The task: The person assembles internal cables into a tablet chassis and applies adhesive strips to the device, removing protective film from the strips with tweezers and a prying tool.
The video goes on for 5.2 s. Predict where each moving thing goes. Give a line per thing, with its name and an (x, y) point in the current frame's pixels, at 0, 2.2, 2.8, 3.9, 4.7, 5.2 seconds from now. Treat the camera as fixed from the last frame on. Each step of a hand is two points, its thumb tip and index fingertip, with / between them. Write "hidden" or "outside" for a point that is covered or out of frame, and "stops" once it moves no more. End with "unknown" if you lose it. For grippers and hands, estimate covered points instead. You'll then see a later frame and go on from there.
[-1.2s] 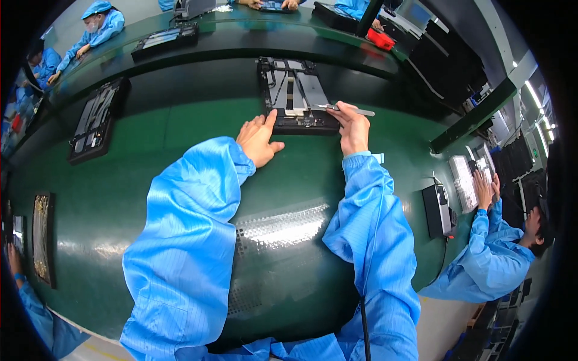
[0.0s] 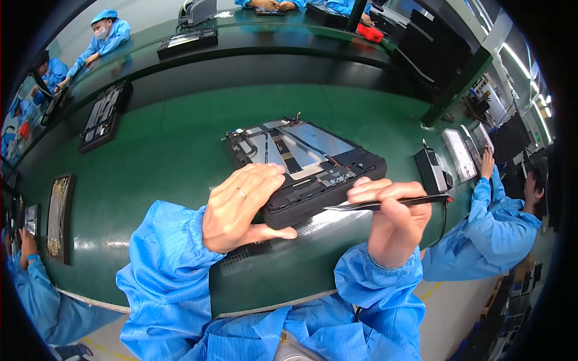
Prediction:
tablet chassis on black foam tray: (303, 167) (306, 168) (308, 167) (320, 146) (311, 164) (301, 180)
black tweezers: (388, 202) (369, 194) (369, 195) (407, 138) (396, 123) (321, 230)
right hand: (388, 204)/(386, 195) (357, 198)/(352, 187) (355, 200)/(352, 188) (401, 121)/(404, 113) (409, 129)/(403, 124) (308, 238)/(304, 233)

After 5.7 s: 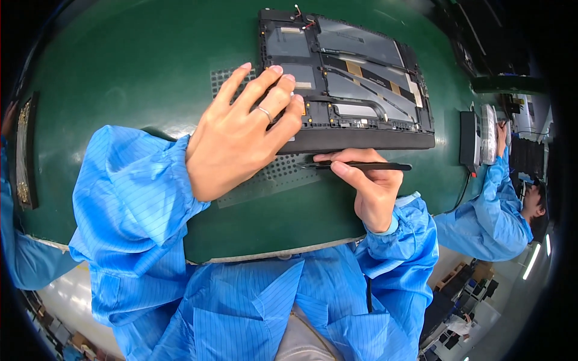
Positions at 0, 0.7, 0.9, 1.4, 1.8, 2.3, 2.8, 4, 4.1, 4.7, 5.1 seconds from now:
tablet chassis on black foam tray: (341, 81) (352, 79) (412, 77) (438, 66) (440, 69) (445, 67) (442, 71) outside outside (416, 27) outside
black tweezers: (357, 165) (379, 167) (442, 147) (449, 128) (450, 130) (450, 127) (448, 130) outside outside (475, 57) (472, 88)
left hand: (271, 143)/(294, 100) (272, 147)/(295, 96) (283, 156)/(307, 85) (289, 145)/(304, 70) (295, 147)/(307, 73) (299, 142)/(314, 71) (295, 142)/(310, 71) outside outside (264, 28)/(280, 1) outside
right hand: (338, 167)/(333, 159) (382, 168)/(377, 160) (442, 147)/(443, 135) (442, 125)/(443, 111) (446, 124)/(444, 111) (444, 124)/(443, 109) (441, 127)/(440, 112) outside outside (469, 42)/(471, 35) (470, 76)/(468, 70)

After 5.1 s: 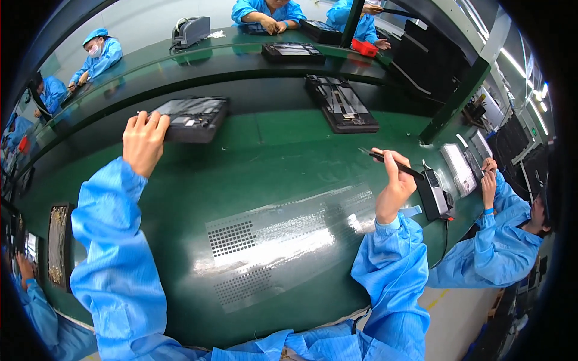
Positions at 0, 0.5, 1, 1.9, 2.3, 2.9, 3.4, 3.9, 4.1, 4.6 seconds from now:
tablet chassis on black foam tray: (188, 118) (191, 115) (149, 135) stops
tablet chassis on black foam tray: (341, 104) (341, 104) (341, 104) (341, 104) (341, 104) (341, 104) (341, 104) (287, 107) (288, 119) (315, 177)
black tweezers: (394, 163) (374, 175) (346, 205) (303, 224) (301, 226) (322, 207) (356, 117) (325, 111) (339, 123) (402, 194)
left hand: (157, 134)/(163, 124) (189, 153)/(176, 135) (233, 215)/(231, 202) unknown
right hand: (388, 156)/(385, 151) (368, 169)/(366, 165) (338, 202)/(332, 199) (291, 228)/(291, 221) (291, 229)/(289, 223) (315, 210)/(314, 204) (352, 116)/(348, 113) (323, 107)/(321, 106) (338, 123)/(333, 120) (405, 196)/(400, 188)

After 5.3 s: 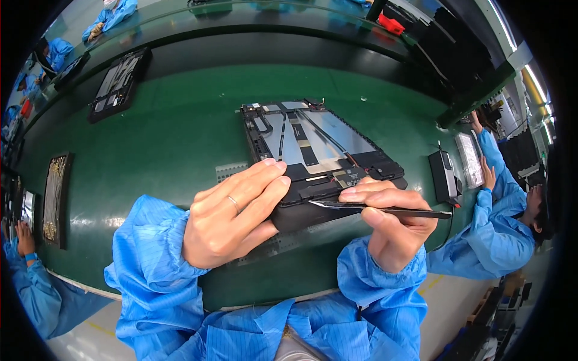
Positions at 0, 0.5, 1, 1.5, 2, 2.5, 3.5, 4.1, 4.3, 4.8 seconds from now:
tablet chassis on black foam tray: (316, 158) (332, 153) (347, 147) (356, 137) (363, 143) (380, 134) (382, 133) (354, 152) (348, 156) (344, 159)
black tweezers: (379, 208) (385, 202) (390, 196) (395, 190) (395, 194) (406, 174) (434, 123) (439, 144) (388, 208) (356, 210)
right hand: (364, 216)/(365, 202) (370, 208)/(372, 196) (375, 201)/(377, 189) (379, 196)/(382, 183) (380, 202)/(385, 187) (385, 155)/(404, 141) (442, 129)/(438, 125) (452, 152)/(446, 144) (389, 210)/(385, 201) (345, 214)/(341, 207)

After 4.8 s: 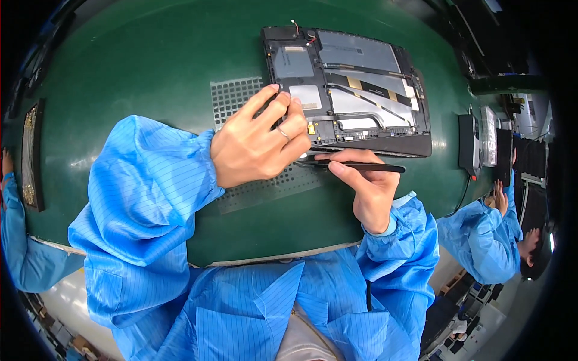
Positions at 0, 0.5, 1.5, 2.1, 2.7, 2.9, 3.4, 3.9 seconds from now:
tablet chassis on black foam tray: (343, 92) (345, 91) (368, 91) (370, 94) (372, 95) (376, 91) (326, 61) outside
black tweezers: (352, 165) (354, 159) (447, 140) (446, 141) (445, 142) (448, 162) (475, 169) (447, 140)
left hand: (292, 141)/(292, 129) (290, 138)/(292, 126) (275, 143)/(300, 88) (278, 143)/(305, 91) unknown
right hand: (335, 168)/(331, 157) (341, 160)/(337, 154) (438, 135)/(442, 127) (435, 139)/(438, 126) (432, 137)/(437, 126) (427, 147)/(442, 142) (465, 156)/(478, 150) (431, 130)/(443, 125)

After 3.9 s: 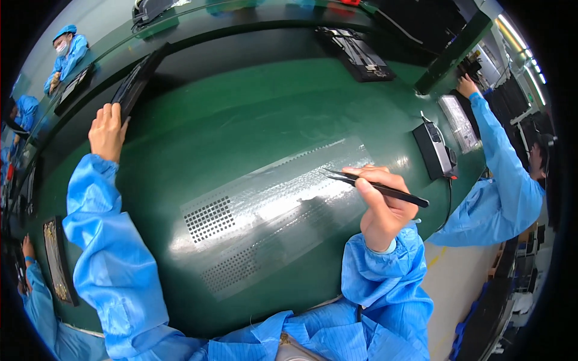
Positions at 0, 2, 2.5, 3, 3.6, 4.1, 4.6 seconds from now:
tablet chassis on black foam tray: (137, 83) (131, 105) stops
black tweezers: (377, 187) (356, 163) (370, 156) (334, 183) (316, 180) (317, 187) (312, 190)
right hand: (358, 186)/(366, 176) (336, 163)/(335, 161) (357, 155)/(354, 151) (327, 185)/(324, 180) (303, 183)/(300, 180) (310, 193)/(307, 185) (305, 197)/(303, 188)

